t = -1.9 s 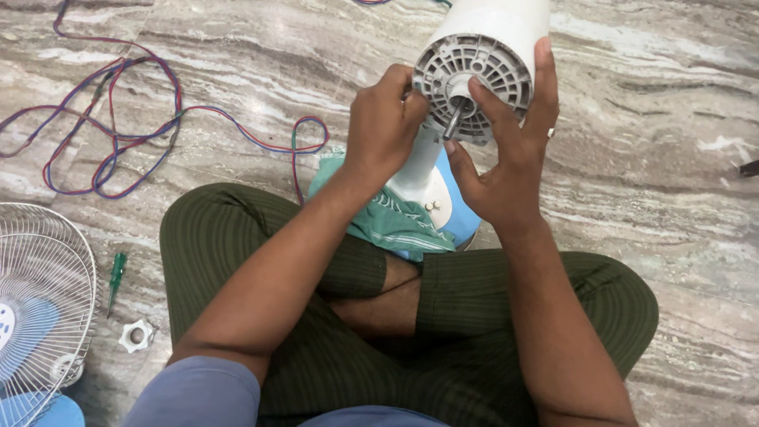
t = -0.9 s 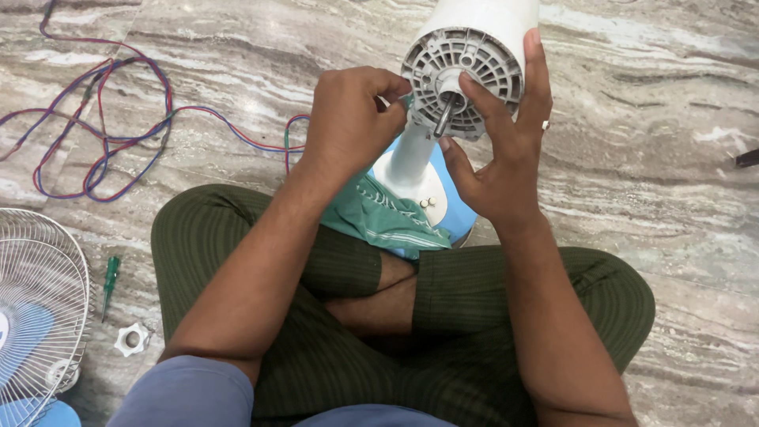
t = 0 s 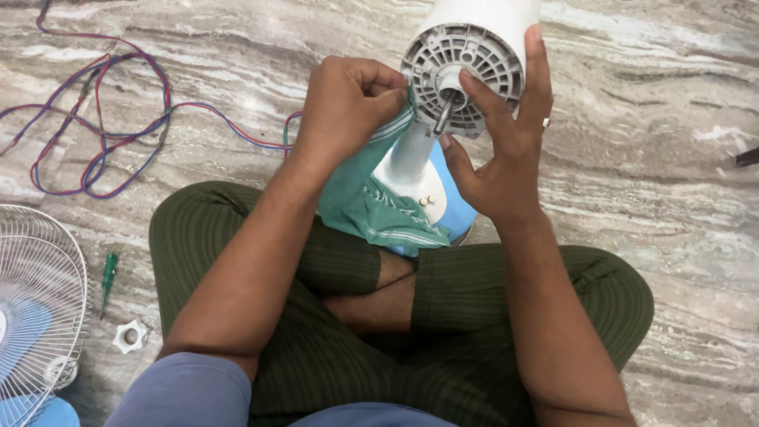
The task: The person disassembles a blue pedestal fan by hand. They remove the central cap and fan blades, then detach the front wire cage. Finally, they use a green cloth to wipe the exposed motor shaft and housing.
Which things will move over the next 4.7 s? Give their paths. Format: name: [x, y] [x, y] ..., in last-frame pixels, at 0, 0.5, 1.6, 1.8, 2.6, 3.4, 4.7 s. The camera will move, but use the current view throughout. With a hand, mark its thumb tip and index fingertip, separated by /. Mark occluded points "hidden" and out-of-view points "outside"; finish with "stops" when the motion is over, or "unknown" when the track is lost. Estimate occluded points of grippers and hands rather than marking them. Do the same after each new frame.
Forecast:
green cloth with white stripes: [368, 196] [371, 203] [376, 209] [375, 210] [359, 195] [367, 199] [373, 205]
left hand: [403, 92]/[403, 83] [406, 82]/[400, 61] [405, 86]/[389, 75] [405, 77]/[392, 83] [368, 122]/[367, 121] [403, 127]/[400, 125] [406, 160]/[409, 146]
right hand: [441, 136]/[462, 85] [441, 135]/[461, 83] [445, 137]/[463, 83] [446, 141]/[461, 83] [456, 129]/[470, 83] [483, 117]/[509, 84] [435, 158]/[422, 128]

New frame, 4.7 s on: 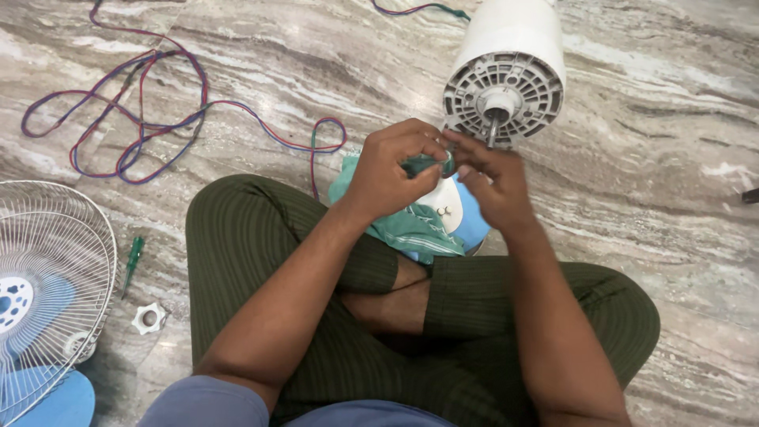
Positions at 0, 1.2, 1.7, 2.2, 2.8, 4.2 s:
left hand: [434, 169]/[439, 156] [440, 154]/[442, 134] [452, 149]/[461, 128] [457, 138]/[454, 127] [440, 141]/[451, 122] [447, 141]/[453, 130]
right hand: [462, 168]/[450, 139] [458, 151]/[447, 161] [483, 160]/[490, 161] [488, 144]/[494, 147] [485, 143]/[490, 150] [483, 148]/[491, 156]

